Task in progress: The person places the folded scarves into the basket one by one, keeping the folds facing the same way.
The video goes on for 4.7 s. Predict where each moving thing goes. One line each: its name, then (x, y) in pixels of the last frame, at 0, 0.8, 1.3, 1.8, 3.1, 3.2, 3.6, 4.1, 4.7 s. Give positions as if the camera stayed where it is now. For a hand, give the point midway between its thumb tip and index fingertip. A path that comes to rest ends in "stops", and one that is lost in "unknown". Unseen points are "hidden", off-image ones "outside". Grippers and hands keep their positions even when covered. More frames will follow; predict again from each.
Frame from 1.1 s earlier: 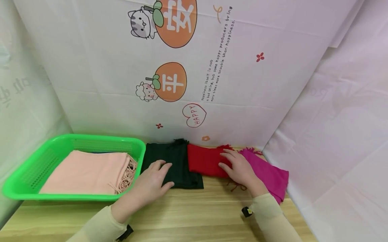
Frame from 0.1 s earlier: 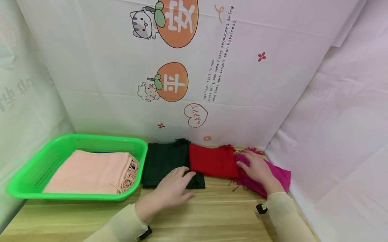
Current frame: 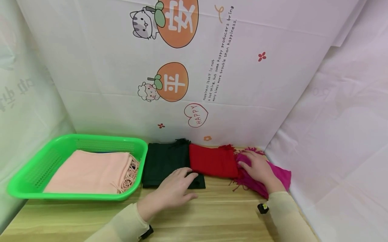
magenta folded scarf: (270, 176) (259, 176) (259, 175) (259, 174) (261, 182) (261, 182) (261, 185) stops
left hand: (201, 185) (213, 194) (221, 200) (222, 201) (221, 202) (222, 202) (222, 202) (223, 205) (223, 207)
right hand: (244, 158) (255, 159) (258, 159) (258, 159) (264, 167) (264, 168) (264, 170) (251, 158) (249, 162)

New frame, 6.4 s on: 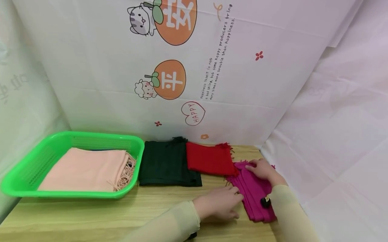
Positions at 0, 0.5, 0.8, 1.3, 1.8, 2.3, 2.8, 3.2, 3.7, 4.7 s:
magenta folded scarf: (255, 190) (256, 190) (256, 190) (256, 193) (256, 198) (255, 198) (255, 198) (253, 199) (247, 202) (231, 205)
left hand: (246, 210) (253, 211) (256, 216) (251, 220) (243, 220) (245, 221) (244, 220) (237, 215) (226, 209) (206, 197)
right hand: (252, 165) (254, 166) (254, 166) (256, 170) (256, 175) (252, 171) (251, 171) (250, 172) (250, 175) (243, 180)

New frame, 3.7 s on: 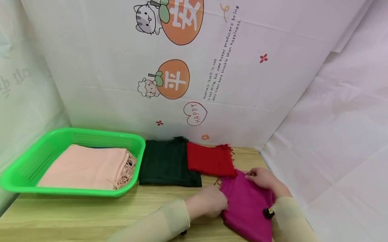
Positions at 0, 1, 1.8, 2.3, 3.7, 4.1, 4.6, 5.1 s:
magenta folded scarf: (247, 204) (231, 207) (230, 207) (230, 207) (222, 208) (222, 208) (222, 208) (218, 207)
left hand: (226, 210) (206, 198) (203, 205) (206, 208) (197, 205) (201, 205) (200, 204) (197, 199)
right hand: (250, 177) (243, 182) (242, 187) (242, 189) (240, 195) (238, 197) (235, 197) (232, 197)

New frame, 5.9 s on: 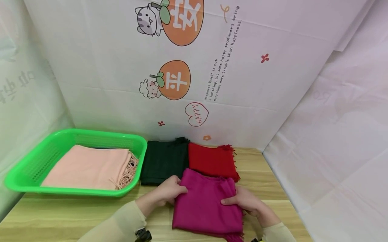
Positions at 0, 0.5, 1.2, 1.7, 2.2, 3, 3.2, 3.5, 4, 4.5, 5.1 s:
magenta folded scarf: (207, 203) (206, 203) (201, 201) (193, 196) (183, 188) (166, 177) (163, 175) (162, 175) (159, 171) (151, 167) (136, 164)
left hand: (190, 193) (193, 193) (191, 182) (185, 175) (176, 165) (169, 149) (168, 147) (167, 146) (157, 142) (141, 142) (123, 143)
right hand: (225, 196) (224, 197) (218, 194) (210, 191) (201, 187) (182, 180) (181, 177) (182, 175) (182, 172) (179, 164) (163, 159)

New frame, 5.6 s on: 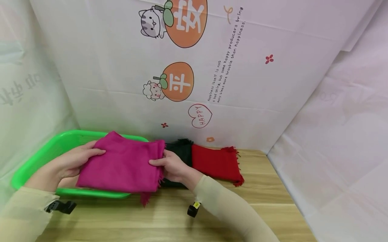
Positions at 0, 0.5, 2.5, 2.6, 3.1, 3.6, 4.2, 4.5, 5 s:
magenta folded scarf: (123, 164) (110, 164) (92, 165) (92, 165) (94, 165) (95, 166) stops
left hand: (111, 144) (97, 145) (75, 147) (76, 146) (85, 153) (89, 167) (88, 168) (88, 167) (92, 165)
right hand: (152, 157) (137, 157) (124, 155) (125, 154) (117, 162) (112, 169) (116, 172) (116, 172) (121, 168)

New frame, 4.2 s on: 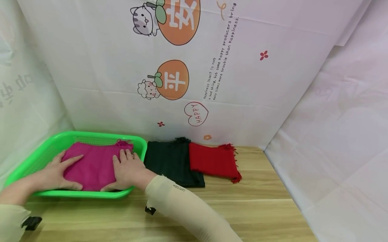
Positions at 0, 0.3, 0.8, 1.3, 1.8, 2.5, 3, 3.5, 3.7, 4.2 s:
left hand: (84, 169) (84, 168) (87, 166) (103, 162) (120, 156) (143, 155) (161, 156) (179, 157) (183, 157) (191, 156)
right hand: (112, 173) (112, 173) (118, 169) (132, 168) (152, 167) (180, 164) (195, 163) (208, 161) (212, 160) (223, 157)

